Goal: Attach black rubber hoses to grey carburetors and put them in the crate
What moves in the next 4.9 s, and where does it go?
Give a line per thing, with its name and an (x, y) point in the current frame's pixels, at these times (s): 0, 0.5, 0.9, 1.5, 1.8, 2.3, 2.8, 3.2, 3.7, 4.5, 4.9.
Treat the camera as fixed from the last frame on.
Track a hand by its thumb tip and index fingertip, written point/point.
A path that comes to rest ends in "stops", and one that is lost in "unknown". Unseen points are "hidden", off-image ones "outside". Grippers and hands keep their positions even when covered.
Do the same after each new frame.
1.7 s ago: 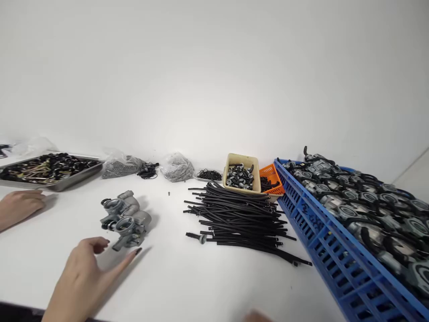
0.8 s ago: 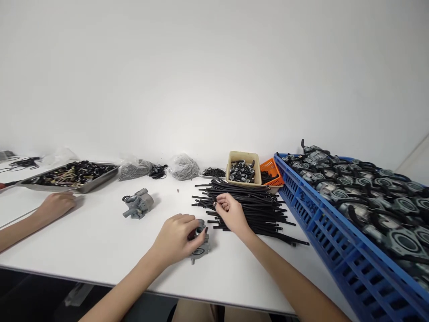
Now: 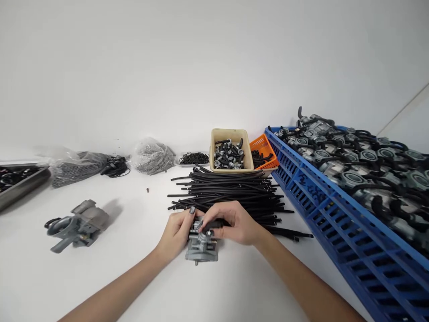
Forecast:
grey metal carburetor: (202, 244) (198, 233) (199, 233) (204, 241) (200, 238) (201, 240) (200, 242) (199, 243) (199, 243) (198, 242) (198, 238)
metal cap with black elbow: (211, 228) (212, 230) (212, 232) (213, 234) (216, 224) (212, 220) (210, 216) (211, 212) (210, 212) (208, 209) (208, 206)
left hand: (196, 210)/(200, 230) (192, 217)/(203, 225) (193, 217)/(203, 224) (197, 211)/(206, 219) (205, 253)/(203, 209) (207, 249)/(201, 209) (206, 244)/(200, 211) (205, 243)/(199, 211) (204, 238)/(199, 209) (205, 238)/(199, 209) (203, 233)/(195, 206)
right hand: (208, 234)/(202, 229) (207, 239)/(194, 238) (203, 240)/(193, 239) (210, 235)/(200, 235) (211, 228)/(203, 227) (208, 224)/(201, 223) (207, 221)/(202, 219) (207, 222)/(201, 218) (205, 220)/(201, 215) (200, 222)/(199, 212) (205, 215)/(205, 212)

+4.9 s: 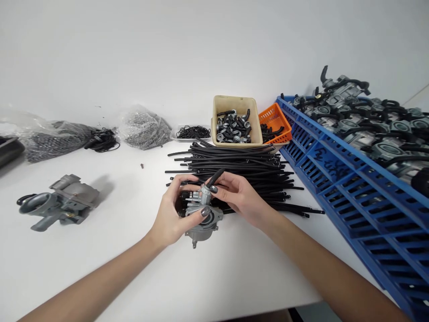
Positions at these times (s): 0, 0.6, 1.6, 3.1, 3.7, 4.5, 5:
right hand: (210, 190)/(209, 187) (211, 189)/(209, 190) (206, 193)/(204, 189) (210, 194)/(212, 188) (201, 206)/(200, 190) (210, 198)/(199, 194) (211, 190)/(200, 180)

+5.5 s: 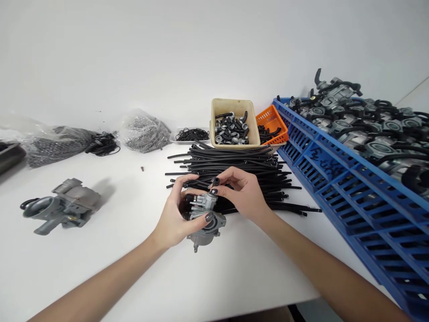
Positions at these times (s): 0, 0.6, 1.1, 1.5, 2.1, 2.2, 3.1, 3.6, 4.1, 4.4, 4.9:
grey metal carburetor: (203, 221) (203, 220) (208, 218) (194, 200) (188, 194) (187, 193) (180, 186) (178, 188) (172, 191) (173, 192) (172, 184)
metal cap with black elbow: (213, 186) (211, 185) (214, 188) (190, 161) (182, 156) (180, 155) (166, 152) (167, 153) (155, 157) (157, 159) (154, 147)
black rubber hose: hidden hidden hidden hidden (234, 160) (243, 149) (258, 163) (240, 179) (242, 202) (250, 210) (228, 190)
left hand: (212, 214)/(198, 179) (210, 213)/(196, 179) (193, 226)/(202, 179) (184, 188)/(198, 174) (182, 181)/(195, 177) (181, 180)/(194, 177) (174, 177)/(178, 172) (174, 179)/(169, 172) (167, 182)/(165, 179) (169, 184)/(163, 180) (163, 177)/(165, 172)
right hand: (211, 190)/(216, 185) (213, 189)/(211, 180) (209, 199)/(201, 191) (236, 163)/(229, 157) (247, 159)/(242, 162) (256, 151)/(251, 154) (230, 169)/(229, 173) (197, 203)/(202, 203) (193, 209)/(197, 209) (195, 208)/(196, 212) (192, 201)/(196, 202)

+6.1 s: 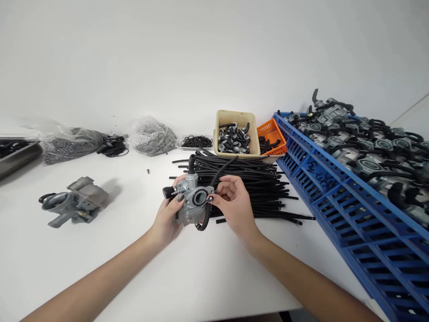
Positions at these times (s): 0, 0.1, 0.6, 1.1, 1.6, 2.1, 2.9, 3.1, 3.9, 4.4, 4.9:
grey metal carburetor: (194, 202) (194, 202) (192, 203) (194, 208) (196, 203) (181, 185) (185, 189) (186, 190) (194, 196) (193, 202) (274, 81)
metal cap with black elbow: (192, 165) (193, 165) (194, 166) (196, 169) (199, 167) (181, 155) (189, 159) (190, 159) (195, 165) (189, 170) (339, 22)
black rubber hose: (213, 182) (212, 182) (209, 178) (203, 226) (181, 191) (193, 197) (198, 197) (199, 198) (211, 202) (212, 211) (250, 101)
left hand: (185, 195)/(193, 177) (185, 194)/(194, 179) (180, 184)/(199, 183) (183, 189)/(206, 197) (185, 186)/(203, 189) (184, 185)/(170, 171) (188, 188)/(178, 175) (188, 188)/(179, 175) (185, 186)/(188, 176) (177, 187)/(187, 173) (176, 187)/(183, 164)
right hand: (206, 196)/(220, 182) (206, 196)/(214, 183) (206, 198)/(207, 184) (205, 209)/(208, 178) (209, 195)/(211, 176) (206, 203)/(200, 202) (211, 201)/(208, 203) (214, 201)/(210, 198) (202, 204)/(204, 181) (187, 226)/(201, 180) (259, 120)/(336, 49)

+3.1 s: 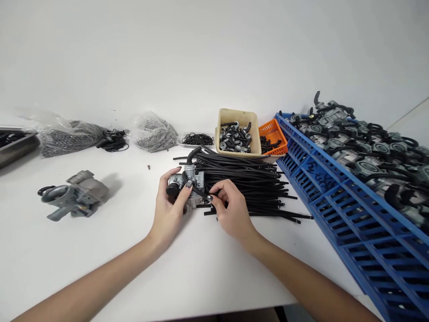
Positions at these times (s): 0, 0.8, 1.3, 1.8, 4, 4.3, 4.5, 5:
grey metal carburetor: (188, 186) (194, 193) (194, 199) (257, 104) (336, 120) (340, 118) stops
metal cap with black elbow: (192, 156) (197, 161) (192, 166) (313, 57) (333, 102) stops
black rubber hose: (201, 194) (213, 199) (213, 207) (259, 98) hidden hidden hidden hidden
left hand: (191, 184)/(181, 171) (188, 182)/(190, 172) (181, 182)/(189, 169) (179, 182)/(185, 161) unknown
right hand: (215, 198)/(212, 194) (204, 200)/(206, 177) (189, 221)/(203, 176) (266, 118)/(347, 49) (353, 116)/(358, 100) (367, 72)/(377, 62) (286, 81)/(279, 77) (232, 133)/(228, 128)

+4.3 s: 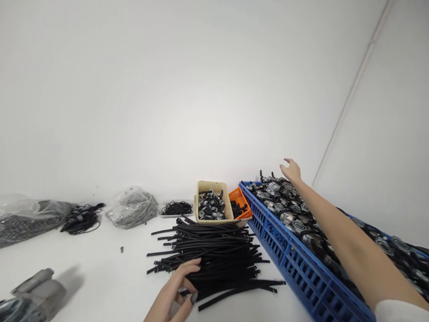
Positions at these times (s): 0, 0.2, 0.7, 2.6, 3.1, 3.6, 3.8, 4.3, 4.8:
grey metal carburetor: (32, 300) (32, 300) (32, 300) (32, 300) outside outside outside (228, 217) (214, 212)
metal cap with black elbow: hidden hidden (207, 198) (250, 191) (248, 197) (245, 198) (246, 196) (260, 185) (249, 188)
left hand: (191, 288)/(199, 271) (191, 289)/(200, 273) (191, 297)/(198, 280) unknown
right hand: (280, 165)/(283, 160) (240, 168)/(236, 165) (210, 201)/(206, 197) (246, 190)/(250, 191) (245, 196)/(248, 197) (242, 200)/(246, 200) (243, 197)/(246, 198) (264, 176)/(260, 177) (251, 187)/(250, 183)

